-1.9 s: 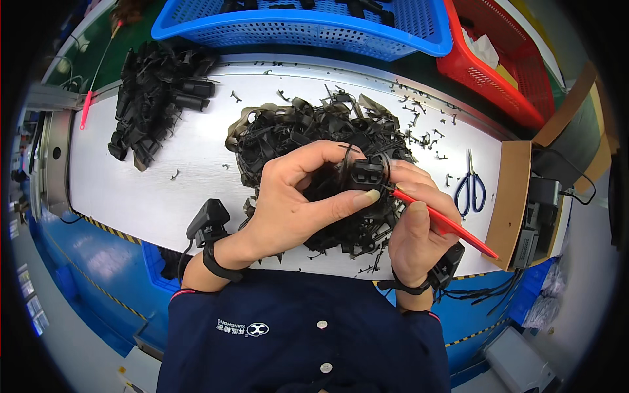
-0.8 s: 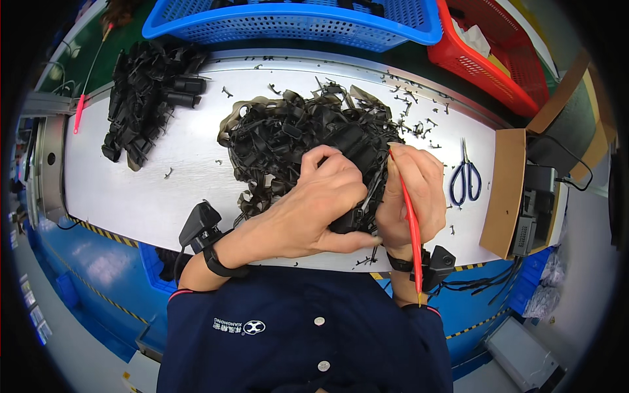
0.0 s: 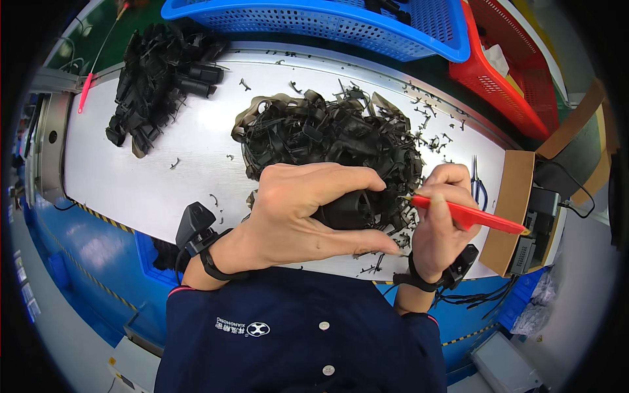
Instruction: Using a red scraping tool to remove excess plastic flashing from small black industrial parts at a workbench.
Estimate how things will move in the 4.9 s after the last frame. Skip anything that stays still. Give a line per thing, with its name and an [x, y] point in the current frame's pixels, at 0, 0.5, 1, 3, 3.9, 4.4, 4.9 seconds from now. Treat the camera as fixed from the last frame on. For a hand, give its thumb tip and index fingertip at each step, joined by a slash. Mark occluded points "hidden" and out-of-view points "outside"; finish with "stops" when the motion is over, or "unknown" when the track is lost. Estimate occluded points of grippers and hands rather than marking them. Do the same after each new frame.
red scraping tool: [468, 213] [441, 204] [440, 223] [465, 206] [454, 214] [451, 226] [454, 209]
black cylindrical molded part: [346, 210] [358, 215] [354, 209] [362, 181] [372, 191] [363, 194] [375, 185]
left hand: [380, 247]/[376, 182] [383, 265]/[375, 199] [384, 247]/[365, 199] [361, 191]/[361, 149] [363, 205]/[373, 168] [358, 200]/[371, 172] [358, 195]/[378, 173]
right hand: [426, 195]/[418, 186] [431, 199]/[403, 203] [394, 208]/[392, 198] [455, 202]/[424, 177] [441, 210]/[410, 194] [412, 191]/[412, 178] [435, 202]/[408, 189]

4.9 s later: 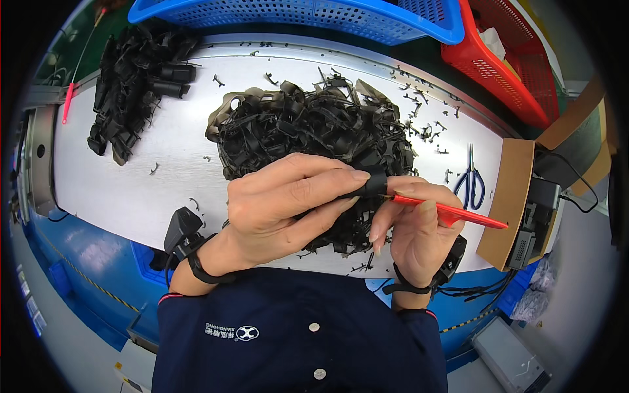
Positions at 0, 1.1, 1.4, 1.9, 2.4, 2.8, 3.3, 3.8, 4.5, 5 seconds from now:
red scraping tool: [448, 211] [431, 224] [429, 216] [434, 193] [467, 183] [447, 182] [412, 204] [464, 196] [452, 215] [437, 239]
black cylindrical molded part: [358, 186] [341, 194] [338, 197] [313, 77] hidden hidden hidden hidden hidden hidden
black plastic flashing strip: hidden hidden hidden hidden hidden [348, 140] [220, 130] hidden hidden hidden
black cylindrical molded part: hidden hidden hidden hidden hidden hidden hidden [404, 161] [341, 194] [342, 205]
left hand: [340, 196]/[360, 172] [327, 193]/[328, 180] [317, 176]/[325, 156] [308, 87]/[310, 49] [352, 140]/[342, 125] [337, 143]/[339, 135] [204, 88]/[206, 74] [217, 269]/[272, 240] [339, 214]/[348, 169] [344, 229]/[354, 180]
right hand: [426, 204]/[396, 189] [364, 212]/[363, 206] [366, 206]/[362, 199] [384, 167]/[387, 159] [445, 157]/[425, 150] [408, 174]/[392, 166] [359, 233]/[347, 216] [425, 202]/[409, 198] [402, 212]/[389, 203] [382, 215]/[386, 200]

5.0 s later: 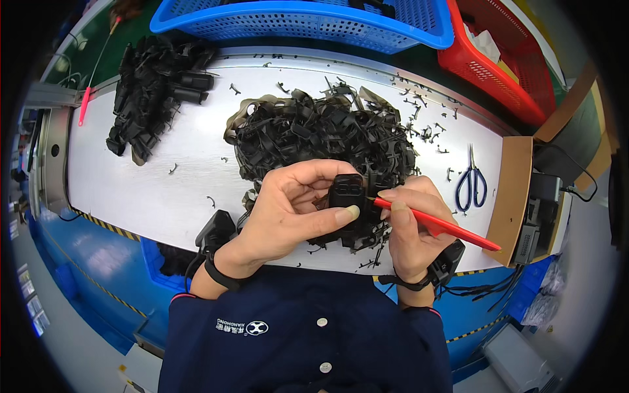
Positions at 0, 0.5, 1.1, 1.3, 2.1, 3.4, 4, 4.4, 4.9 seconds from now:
red scraping tool: [435, 223] [434, 234] [435, 238] [437, 237] [414, 244] [442, 217] [456, 194] [441, 187] [441, 200]
black cylindrical molded part: [348, 195] [348, 195] [352, 198] [351, 198] [359, 179] [349, 238] [362, 190] [364, 197] [362, 191]
left hand: [350, 216]/[358, 173] [347, 216]/[356, 177] [352, 213]/[362, 179] [351, 212]/[362, 179] [351, 176]/[330, 125] [360, 262]/[359, 241] [366, 212]/[380, 131] [361, 218]/[379, 141] [355, 212]/[375, 138]
right hand: [384, 204]/[387, 189] [380, 206]/[385, 195] [381, 210]/[390, 198] [383, 209]/[391, 196] [381, 184]/[394, 173] [408, 159]/[415, 154] [441, 191]/[417, 189] [430, 184]/[400, 186] [416, 190]/[392, 184]

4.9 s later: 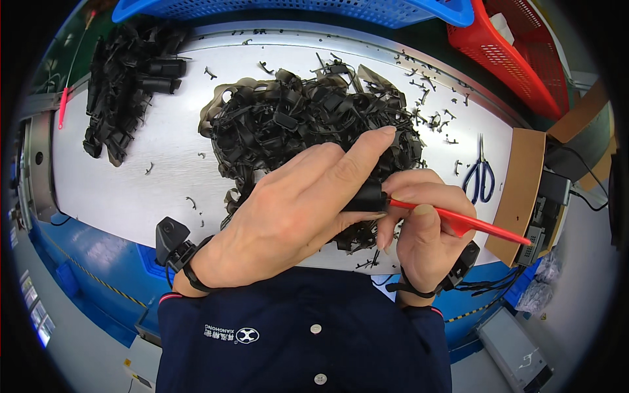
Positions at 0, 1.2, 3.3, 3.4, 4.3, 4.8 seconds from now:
red scraping tool: [459, 219] [495, 240] [463, 231] [459, 232] [493, 220] [467, 221]
black cylindrical molded part: [362, 197] [358, 170] [372, 171] [371, 172] [359, 170] [347, 191]
black cylindrical molded part: hidden [441, 163] [360, 112] [360, 115] [367, 94] [367, 118]
left hand: [352, 218]/[380, 134] [343, 183]/[334, 140] [364, 202]/[352, 142] [364, 202]/[352, 143] [339, 177]/[338, 122] [354, 192]/[347, 152]
right hand: [430, 207]/[399, 192] [474, 236]/[446, 207] [425, 226]/[412, 192] [419, 224]/[409, 193] [469, 170]/[468, 159] [449, 223]/[411, 201]

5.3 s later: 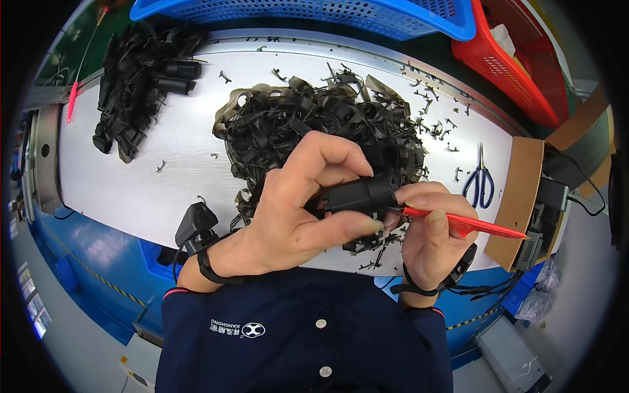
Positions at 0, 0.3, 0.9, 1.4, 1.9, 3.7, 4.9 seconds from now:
red scraping tool: [462, 221] [470, 217] [469, 220] [445, 239] [475, 211] [467, 201] [461, 230]
black cylindrical molded part: [361, 195] [367, 187] [369, 190] [377, 204] [364, 197] [381, 181] [376, 199]
left hand: [375, 212]/[359, 163] [374, 203]/[363, 166] [372, 204]/[369, 176] [367, 217]/[376, 196] [366, 223]/[368, 181] [359, 199]/[383, 184] [373, 219]/[360, 187]
right hand: [433, 219]/[410, 201] [454, 210]/[425, 196] [446, 211]/[424, 191] [413, 187]/[415, 170] [437, 182]/[431, 170] [457, 194]/[423, 183] [388, 216]/[391, 203]

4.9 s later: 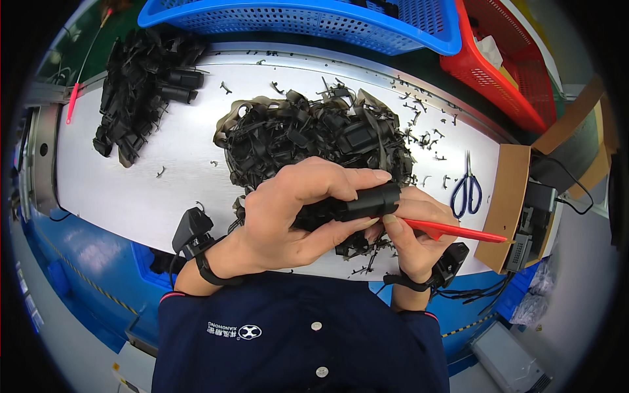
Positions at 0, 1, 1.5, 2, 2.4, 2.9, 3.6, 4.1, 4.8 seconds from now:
red scraping tool: [447, 230] [440, 202] [442, 192] [442, 198] [427, 190] [460, 190] [450, 188] [447, 184] [467, 190]
black cylindrical molded part: [367, 202] [359, 182] [387, 151] [433, 215] [372, 120] hidden hidden hidden hidden
black cylindrical molded part: [355, 135] [355, 135] [355, 135] [355, 135] [355, 135] [355, 135] [355, 135] [355, 135] [381, 155]
left hand: [364, 221]/[352, 191] [357, 198]/[339, 160] [358, 176]/[354, 112] [395, 247]/[401, 167] [361, 145]/[342, 114] unknown
right hand: [378, 219]/[381, 206] [394, 179]/[394, 173] [394, 173]/[395, 163] [392, 176]/[390, 166] [383, 175]/[381, 170] [418, 164]/[416, 158] [404, 167]/[401, 159] [402, 163]/[398, 156] [443, 176]/[425, 169]

